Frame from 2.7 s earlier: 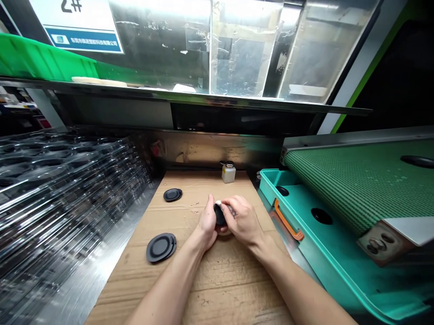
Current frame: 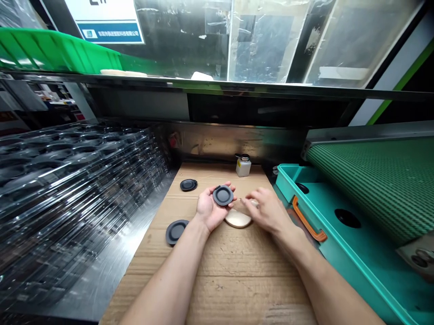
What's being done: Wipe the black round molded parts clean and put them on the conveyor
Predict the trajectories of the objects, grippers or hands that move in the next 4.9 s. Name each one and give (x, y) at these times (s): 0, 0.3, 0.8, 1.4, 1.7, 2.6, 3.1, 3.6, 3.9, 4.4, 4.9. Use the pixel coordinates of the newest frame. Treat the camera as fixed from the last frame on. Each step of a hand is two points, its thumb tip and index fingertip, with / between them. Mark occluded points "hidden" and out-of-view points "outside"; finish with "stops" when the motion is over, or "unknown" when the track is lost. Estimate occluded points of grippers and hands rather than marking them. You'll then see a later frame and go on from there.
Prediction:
black round molded lid: (222, 195) (216, 193) (227, 195) (225, 197) (226, 198) (224, 188) (224, 188) (235, 201) (228, 192) (215, 191) (219, 191)
cream half-round sponge: (237, 218) (239, 198) (225, 202) (227, 203) (236, 194) (237, 212) (240, 215) (240, 215) (240, 215) (233, 211) (237, 207)
small white cloth: hidden hidden (284, 217) (284, 217) (284, 217) (284, 217) (272, 216) (261, 215) (265, 219) hidden hidden
left hand: (219, 189)/(229, 184) (212, 187)/(222, 181) (221, 189)/(230, 188) (221, 189)/(230, 190) (223, 190)/(232, 190) (223, 185)/(223, 178) (234, 196)/(219, 173) (248, 210)/(240, 191) (238, 197)/(230, 184) (206, 185)/(220, 186) (213, 185)/(220, 187)
right hand: (244, 206)/(245, 203) (236, 209)/(234, 198) (231, 207)/(227, 197) (237, 212)/(230, 208) (237, 207)/(233, 198) (239, 205)/(240, 203) (257, 204)/(258, 206) (246, 194)/(244, 199) (246, 197)/(246, 204) (233, 216)/(234, 209) (236, 216)/(237, 209)

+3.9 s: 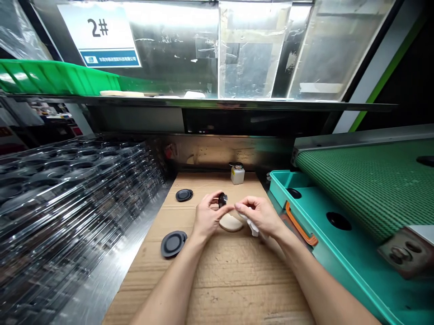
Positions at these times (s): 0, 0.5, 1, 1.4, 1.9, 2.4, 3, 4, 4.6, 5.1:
black round molded lid: (222, 200) (210, 200) (213, 200) (190, 189) (202, 200) (200, 210) (201, 211) (183, 242) (194, 255) (193, 253)
small stack of black round lids: (174, 244) (174, 244) (174, 244) (174, 244) (174, 244) (174, 244) hidden (184, 248) (195, 261) (192, 259)
cream half-round sponge: (231, 222) (226, 219) (230, 215) (234, 215) stops
left hand: (230, 206)/(223, 192) (200, 194)/(214, 195) (207, 194)/(215, 196) (197, 194)/(189, 186) (205, 201)/(198, 196) (208, 207)/(213, 202) (204, 211)/(209, 204) (193, 256)/(192, 231) (185, 242)/(210, 238) (184, 240)/(207, 237)
right hand: (238, 205)/(239, 212) (227, 225)/(229, 217) (230, 224)/(232, 217) stops

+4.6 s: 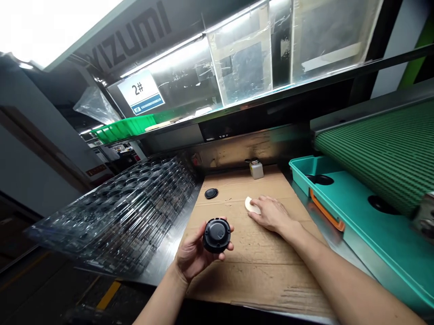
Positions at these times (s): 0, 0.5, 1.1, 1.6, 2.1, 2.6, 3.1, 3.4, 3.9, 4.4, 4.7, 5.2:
black round molded lid: (217, 234) (216, 233) hidden hidden hidden (199, 232) stops
small stack of black round lids: (217, 237) (216, 236) hidden hidden hidden (200, 234) stops
black round molded lid: hidden hidden outside outside (335, 137) (236, 198) (242, 201) (240, 199) (239, 199) (245, 201) (245, 206) (247, 202)
cream half-round sponge: (252, 205) (249, 206) (261, 198) (260, 192) (259, 186) (258, 179) (222, 197) (224, 191) (228, 196) (225, 203) (223, 195) (231, 187)
left hand: (207, 222)/(226, 220) (206, 221)/(224, 220) (228, 214)/(226, 195) outside (356, 125)/(343, 119) (235, 191)/(235, 188) (235, 192)/(242, 191) (235, 192)/(240, 191) (232, 190)/(239, 188) (238, 193)/(246, 192) stops

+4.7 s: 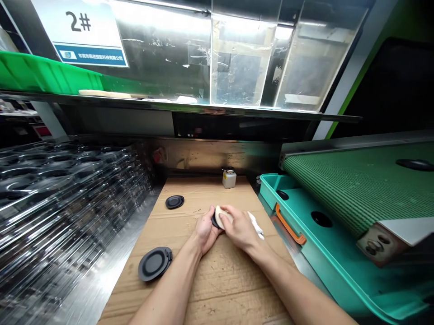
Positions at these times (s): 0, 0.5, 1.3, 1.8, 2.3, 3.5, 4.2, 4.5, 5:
black round molded lid: (217, 219) (219, 215) (218, 214) (212, 210) (215, 212) (226, 225) (230, 227) (231, 228) (234, 224)
cream half-round sponge: (220, 217) (227, 204) (226, 202) (237, 209) (244, 243) stops
small white cloth: (256, 226) (256, 226) (256, 226) (252, 218) (248, 213) (233, 217) hidden hidden hidden
left hand: (216, 206)/(224, 207) (213, 206)/(222, 205) (215, 206)/(223, 205) (205, 203)/(216, 201) (213, 202)/(221, 203) (224, 207)/(232, 227) (232, 208)/(237, 235) (234, 209)/(237, 235) (237, 210)/(240, 237)
right hand: (225, 214)/(222, 207) (226, 210)/(224, 205) (224, 208)/(226, 206) (237, 206)/(237, 203) (247, 214)/(249, 216) (230, 216)/(235, 223) (234, 215)/(239, 223) (236, 216)/(241, 223) (238, 217)/(243, 223)

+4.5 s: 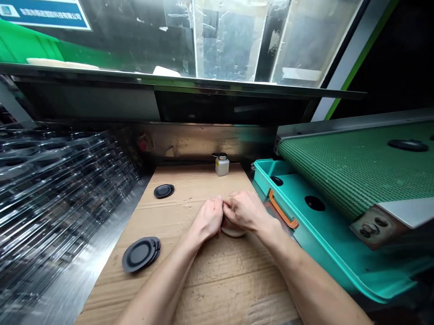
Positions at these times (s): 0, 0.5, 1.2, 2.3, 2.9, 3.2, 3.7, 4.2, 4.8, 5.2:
black round molded lid: (222, 215) (226, 211) (205, 202) (217, 213) (216, 209) (217, 209) (215, 209) (216, 209) (220, 212) (220, 210)
small white cloth: hidden hidden (233, 196) (226, 206) (235, 164) (242, 163) (242, 165) (228, 200) hidden hidden
left hand: (223, 196)/(226, 222) (226, 197)/(228, 224) (203, 197)/(216, 198) (213, 195)/(226, 212) (208, 193)/(222, 201) (208, 194)/(223, 202) (204, 193)/(221, 201) (206, 192)/(223, 209) (216, 194)/(225, 213) (214, 194)/(226, 213)
right hand: (225, 203)/(231, 210) (227, 204)/(233, 210) (235, 197)/(237, 203) (222, 204)/(222, 207) (223, 152)/(224, 155) (223, 156)/(223, 157) (222, 154)/(221, 155) (218, 198)/(218, 202) (221, 201)/(222, 205) (222, 201)/(221, 204)

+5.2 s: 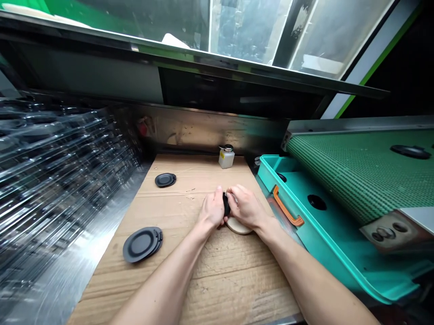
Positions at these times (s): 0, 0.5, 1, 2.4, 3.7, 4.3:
black round molded lid: (225, 204) (224, 204) (223, 204) (202, 191) (210, 191) (200, 192)
cream half-round sponge: (239, 226) (239, 226) (239, 226) (239, 226) (230, 198) (229, 213)
right hand: (229, 195)/(227, 198) (228, 194)/(226, 197) (230, 194)/(228, 196) (232, 205)/(232, 199) (227, 200)/(228, 193) (243, 197)/(243, 195)

